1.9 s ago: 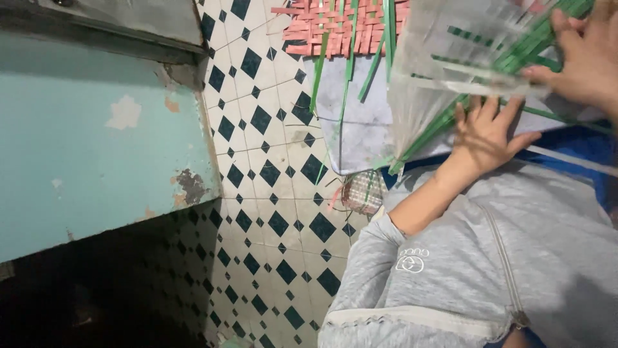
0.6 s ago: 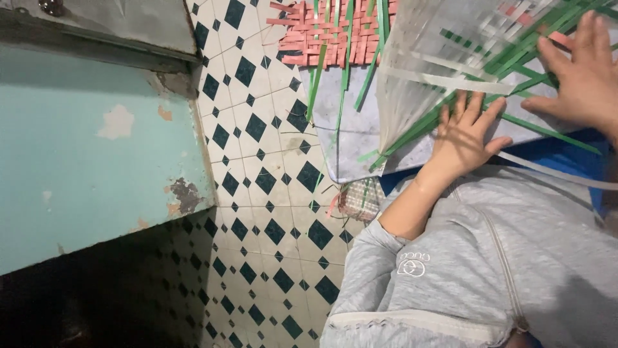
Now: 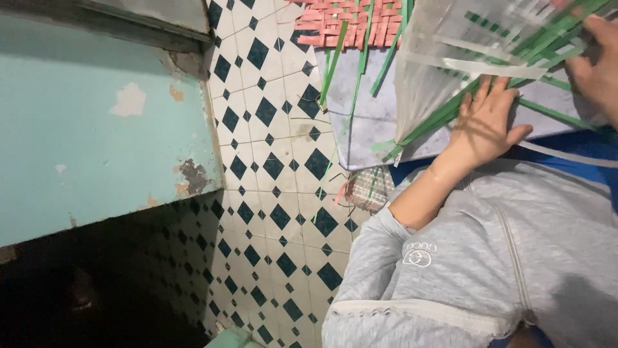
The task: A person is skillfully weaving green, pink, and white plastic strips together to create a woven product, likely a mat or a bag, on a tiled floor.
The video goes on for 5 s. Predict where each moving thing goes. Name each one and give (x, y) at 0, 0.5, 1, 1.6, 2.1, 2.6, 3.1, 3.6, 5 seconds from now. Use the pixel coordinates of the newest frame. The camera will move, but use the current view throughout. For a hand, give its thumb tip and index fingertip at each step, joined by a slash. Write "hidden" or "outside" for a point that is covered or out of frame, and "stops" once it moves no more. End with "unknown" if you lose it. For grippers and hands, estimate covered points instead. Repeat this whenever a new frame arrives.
green and white woven plastic strip piece: (495, 46) (486, 49) (482, 47) (486, 46) (486, 46) (488, 46) (487, 43) (487, 42) (490, 39)
left hand: (528, 129)/(516, 94) (483, 94)/(476, 81) (480, 127)/(474, 120) (498, 78)/(496, 88) (502, 81)/(492, 86) (504, 87)/(500, 89) (509, 83)/(504, 88) (509, 82)/(505, 87) (512, 72)/(505, 79)
right hand: (568, 58)/(571, 29) (557, 52)/(566, 25) (556, 57)/(564, 35) (557, 57)/(565, 36) (559, 60)/(563, 35) (562, 56)/(574, 27) (562, 51)/(575, 26) (559, 52)/(573, 29) (572, 59)/(571, 41)

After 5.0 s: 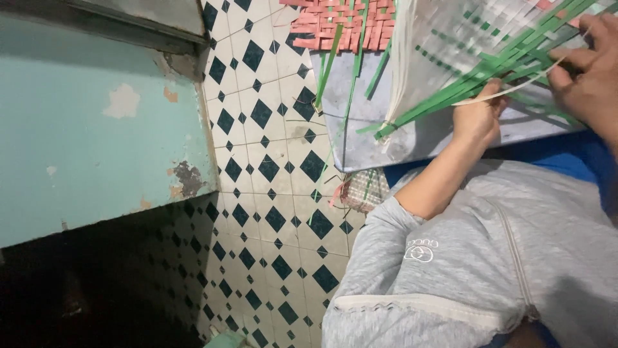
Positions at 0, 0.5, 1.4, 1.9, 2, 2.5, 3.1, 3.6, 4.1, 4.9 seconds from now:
left hand: (500, 80)/(493, 87) (503, 72)/(510, 69) (497, 78)/(511, 77) (493, 77)/(514, 77) (492, 73)/(509, 71) (492, 73)/(515, 71) (491, 75)/(498, 71) (491, 76)/(508, 69) (496, 74)/(510, 71) (505, 80)/(508, 79)
right hand: (556, 68)/(554, 52) (562, 65)/(559, 49) (560, 71)/(563, 48) (541, 96)/(561, 62) (549, 72)/(558, 55) (569, 55)/(569, 51) (544, 63)/(569, 43) (555, 75)/(576, 51) (539, 77)/(541, 56) (546, 67)/(541, 64)

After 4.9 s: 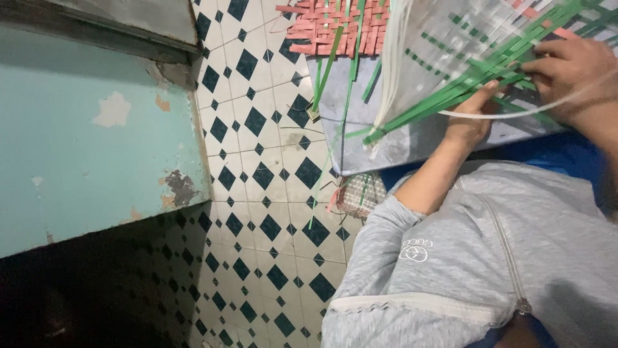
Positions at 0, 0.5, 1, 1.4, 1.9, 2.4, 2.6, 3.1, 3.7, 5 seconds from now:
left hand: (493, 84)/(496, 83) (495, 92)/(506, 80) (492, 94)/(497, 79) (466, 78)/(474, 95) (482, 103)/(491, 79) (483, 115)/(486, 80) (482, 78)/(486, 88) (477, 109)/(484, 82) (475, 88)/(477, 84) (489, 82)/(488, 86)
right hand: (531, 70)/(526, 67) (530, 82)/(524, 68) (544, 78)/(558, 42) (535, 75)/(560, 55) (534, 77)/(552, 48) (584, 58)/(552, 21) (565, 61)/(538, 28) (569, 77)/(510, 22) (552, 66)/(493, 28) (564, 72)/(498, 28)

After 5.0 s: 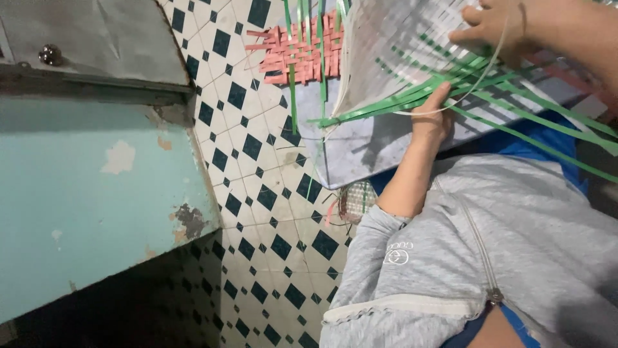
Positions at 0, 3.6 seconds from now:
green and white woven plastic strip piece: (428, 64) (445, 46)
left hand: (447, 85)/(449, 88) (452, 114)/(467, 100)
right hand: (518, 64)/(449, 34) (549, 24)/outside

